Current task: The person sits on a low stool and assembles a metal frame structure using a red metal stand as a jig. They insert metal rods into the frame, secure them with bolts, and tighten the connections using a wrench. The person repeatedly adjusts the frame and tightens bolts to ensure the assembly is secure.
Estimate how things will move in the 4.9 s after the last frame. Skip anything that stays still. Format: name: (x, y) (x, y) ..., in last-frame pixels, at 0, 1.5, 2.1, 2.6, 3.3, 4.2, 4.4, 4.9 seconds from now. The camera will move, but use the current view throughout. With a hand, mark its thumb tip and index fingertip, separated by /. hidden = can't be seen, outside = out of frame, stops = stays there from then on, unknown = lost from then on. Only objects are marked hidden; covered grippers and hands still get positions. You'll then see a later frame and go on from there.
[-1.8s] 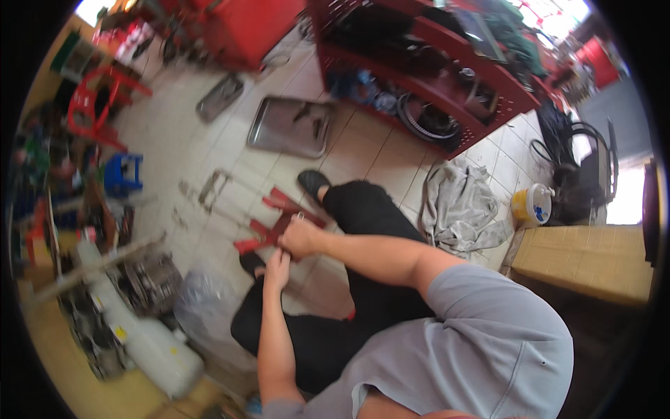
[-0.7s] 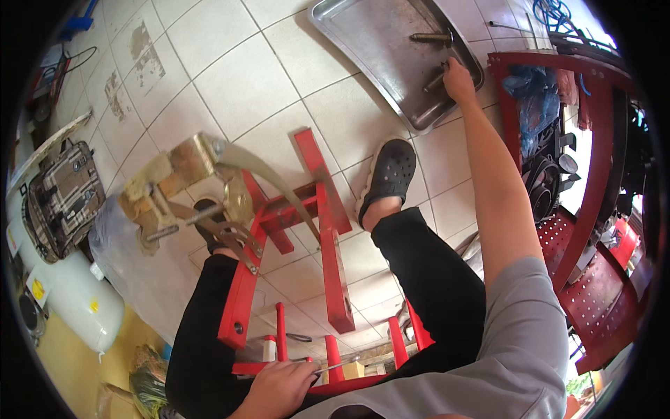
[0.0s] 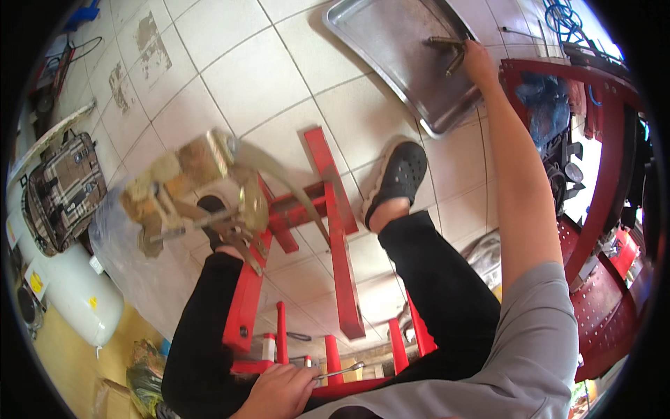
small silver wrench: (335, 373) hidden (168, 304) (167, 299) stops
pointed brass-coloured threaded rod with knob: (444, 42) outside (213, 317) (208, 306) (210, 294) (214, 299) (213, 297) (212, 293)
pointed brass-coloured threaded rod with knob: (455, 63) outside (406, 243) (409, 221) (398, 220) (397, 220) (399, 222) (401, 241)
left hand: (316, 387)/(318, 375) (274, 413)/(283, 398) (193, 318)/(186, 300) (192, 312)/(191, 295) stops
right hand: (468, 48)/(467, 46) outside (445, 233)/(455, 224) (436, 207)/(439, 198) (438, 207)/(427, 180) (435, 189)/(417, 203) (446, 188)/(416, 171) (476, 200)/(445, 198)

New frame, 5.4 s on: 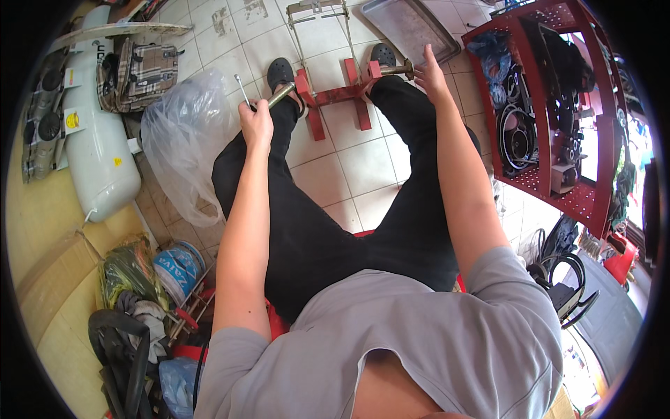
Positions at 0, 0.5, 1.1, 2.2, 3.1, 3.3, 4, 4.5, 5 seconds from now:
small silver wrench: (244, 92) (241, 96) (239, 97) (240, 96) (247, 86) (242, 95) (236, 95) (287, 51) (266, 60)
pointed brass-coloured threaded rod with knob: (277, 97) (275, 100) (273, 100) (274, 100) (283, 88) (282, 99) (269, 82) (313, 75) (297, 75)
left hand: (261, 101)/(255, 103) (260, 104)/(254, 105) (259, 102)/(254, 104) (259, 102)/(253, 105) (265, 93)/(261, 98) (271, 99)/(266, 103) (247, 88)/(244, 92) (291, 66)/(289, 68) (274, 74)/(277, 75)
right hand: (427, 47)/(419, 58) (403, 55)/(401, 76) (416, 50)/(417, 65) (407, 54)/(413, 69) unknown

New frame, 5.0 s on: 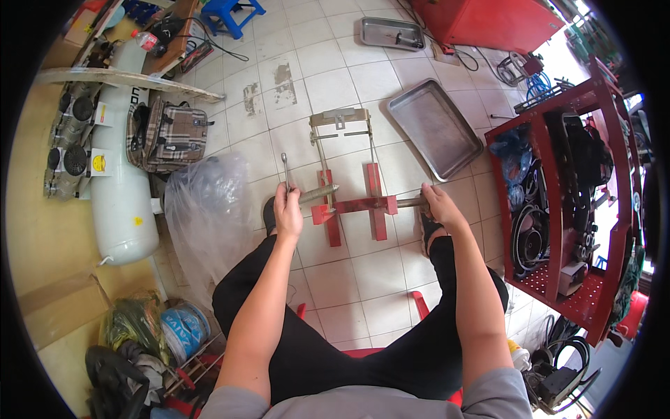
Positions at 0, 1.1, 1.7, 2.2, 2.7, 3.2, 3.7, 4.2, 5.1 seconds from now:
small silver wrench: (287, 173) (276, 181) (277, 179) stops
right hand: (422, 186)/(422, 196) (422, 180)/(429, 196) (416, 180)/(425, 190) (419, 180)/(431, 194) (423, 174)/(433, 175) (423, 176)/(429, 177) (418, 175)/(422, 182) (417, 176)/(425, 187) (411, 184)/(425, 200)

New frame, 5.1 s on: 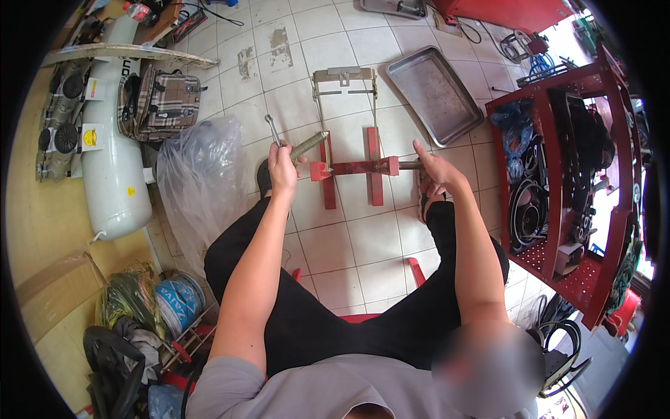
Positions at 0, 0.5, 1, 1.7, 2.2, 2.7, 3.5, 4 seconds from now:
right hand: (413, 143)/(426, 162) (418, 135)/(430, 151) (427, 133)/(433, 132) (419, 138)/(428, 160) (427, 132)/(439, 136) (421, 137)/(429, 136) (421, 138)/(428, 139) (408, 150)/(419, 173)

